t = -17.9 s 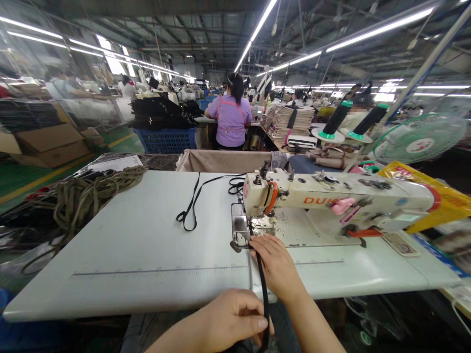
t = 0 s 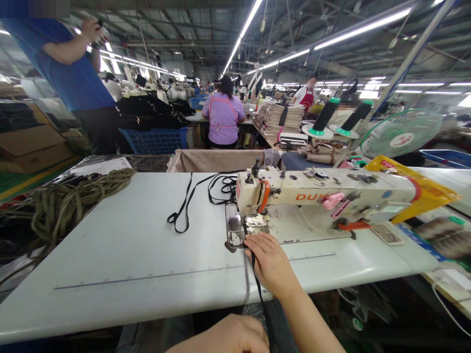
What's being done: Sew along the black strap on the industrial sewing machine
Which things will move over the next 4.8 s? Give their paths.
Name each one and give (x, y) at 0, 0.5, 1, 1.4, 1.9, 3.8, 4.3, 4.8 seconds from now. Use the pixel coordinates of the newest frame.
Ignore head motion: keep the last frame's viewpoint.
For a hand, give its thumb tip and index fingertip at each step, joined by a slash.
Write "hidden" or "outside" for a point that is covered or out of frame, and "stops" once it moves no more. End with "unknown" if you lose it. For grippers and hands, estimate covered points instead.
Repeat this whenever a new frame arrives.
long black strap: (244, 229) (245, 230) (245, 230) (245, 229) (245, 229) (245, 225) (238, 213) (244, 221)

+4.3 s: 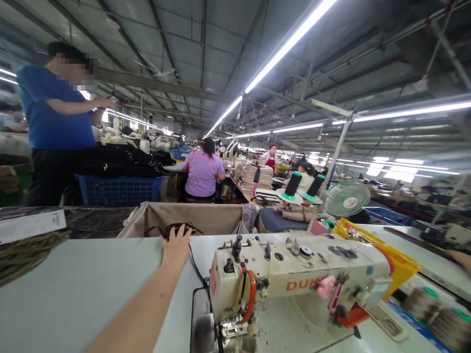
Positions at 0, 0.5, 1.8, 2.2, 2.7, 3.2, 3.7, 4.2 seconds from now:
long black strap: (209, 299) (217, 324) (207, 323) stops
left hand: (186, 237)/(192, 229) (185, 245)/(178, 236) (198, 281)/(208, 264) (207, 285)/(212, 268) stops

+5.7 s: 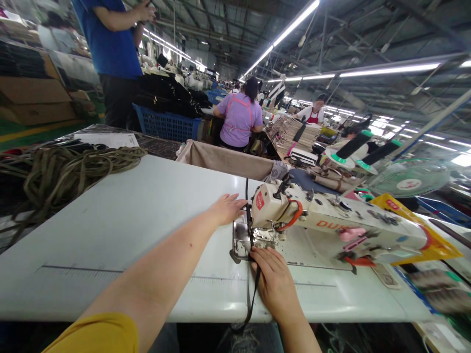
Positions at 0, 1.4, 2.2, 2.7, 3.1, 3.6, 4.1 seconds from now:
left hand: (244, 211)/(248, 203) (243, 210)/(246, 202) (238, 203)/(239, 194) (239, 203)/(239, 194) (238, 203)/(239, 194) (239, 204)/(241, 196) (233, 200)/(235, 194)

